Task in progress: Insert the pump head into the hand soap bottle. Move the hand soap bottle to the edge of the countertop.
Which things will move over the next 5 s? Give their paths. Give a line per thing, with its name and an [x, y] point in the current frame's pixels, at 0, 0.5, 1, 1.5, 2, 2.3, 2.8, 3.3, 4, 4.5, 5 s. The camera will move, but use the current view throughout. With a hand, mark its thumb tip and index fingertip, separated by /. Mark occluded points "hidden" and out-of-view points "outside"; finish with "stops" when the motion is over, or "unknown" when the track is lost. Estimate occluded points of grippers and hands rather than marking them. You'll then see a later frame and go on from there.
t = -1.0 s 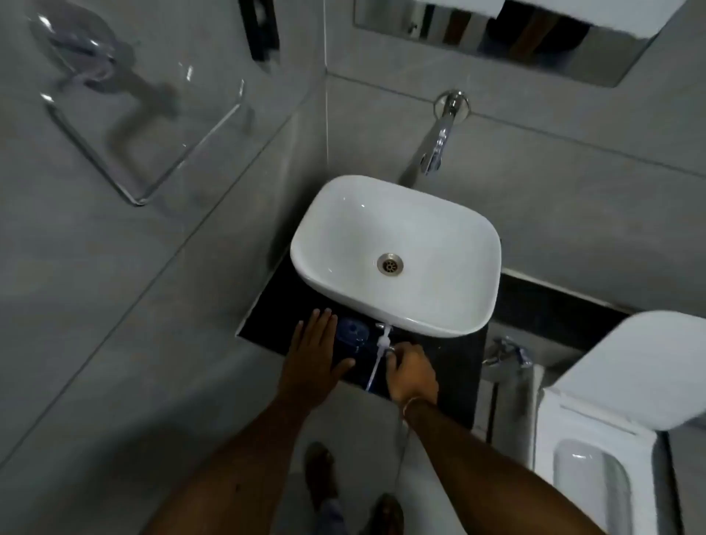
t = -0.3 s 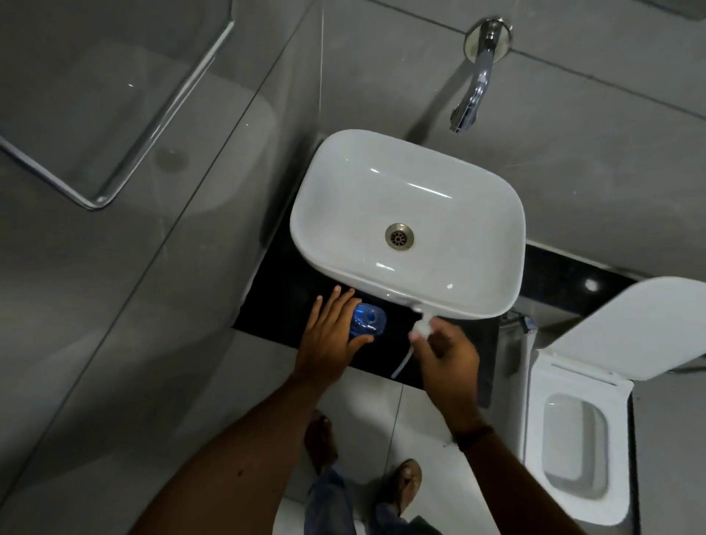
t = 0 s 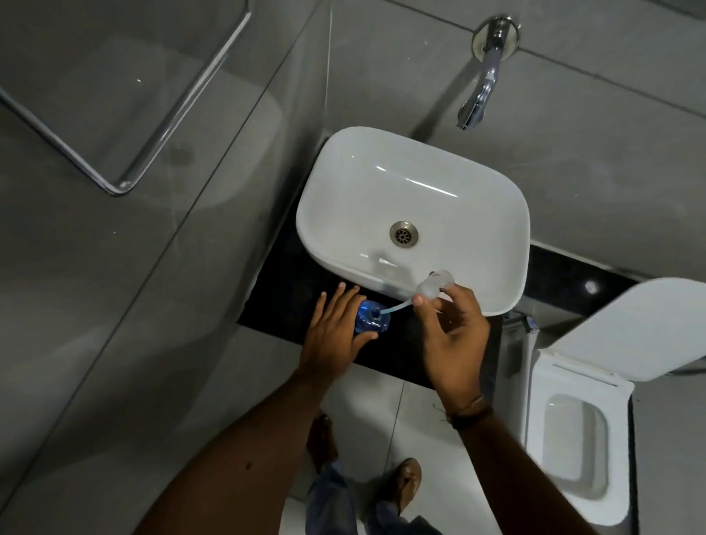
white pump head with tube: [430, 287] [408, 289] [376, 307] [378, 309] [378, 312] [377, 312] [375, 311] [374, 310] [377, 311] [378, 313] [355, 299]
blue hand soap bottle: [371, 317] [371, 318] [366, 316] [372, 317] [371, 316] [371, 316] [368, 316] [370, 316] [370, 317] [371, 317] [349, 306]
left hand: [377, 328]/[359, 295] [375, 330]/[357, 295] [375, 325]/[359, 295] [366, 322]/[358, 298] [367, 323]/[357, 296] [371, 324]/[358, 297] [372, 324]/[359, 295] [363, 322]/[358, 297] [370, 325]/[358, 295] [376, 328]/[360, 297] [351, 315]/[335, 281]
right hand: [419, 299]/[428, 283] [401, 295]/[405, 277] [373, 318]/[373, 299] [358, 335]/[378, 306] [365, 330]/[385, 309] [368, 333]/[386, 308] [367, 317]/[382, 319] [358, 316]/[383, 307] [367, 323]/[375, 304] [377, 347]/[393, 303] [364, 324]/[367, 297]

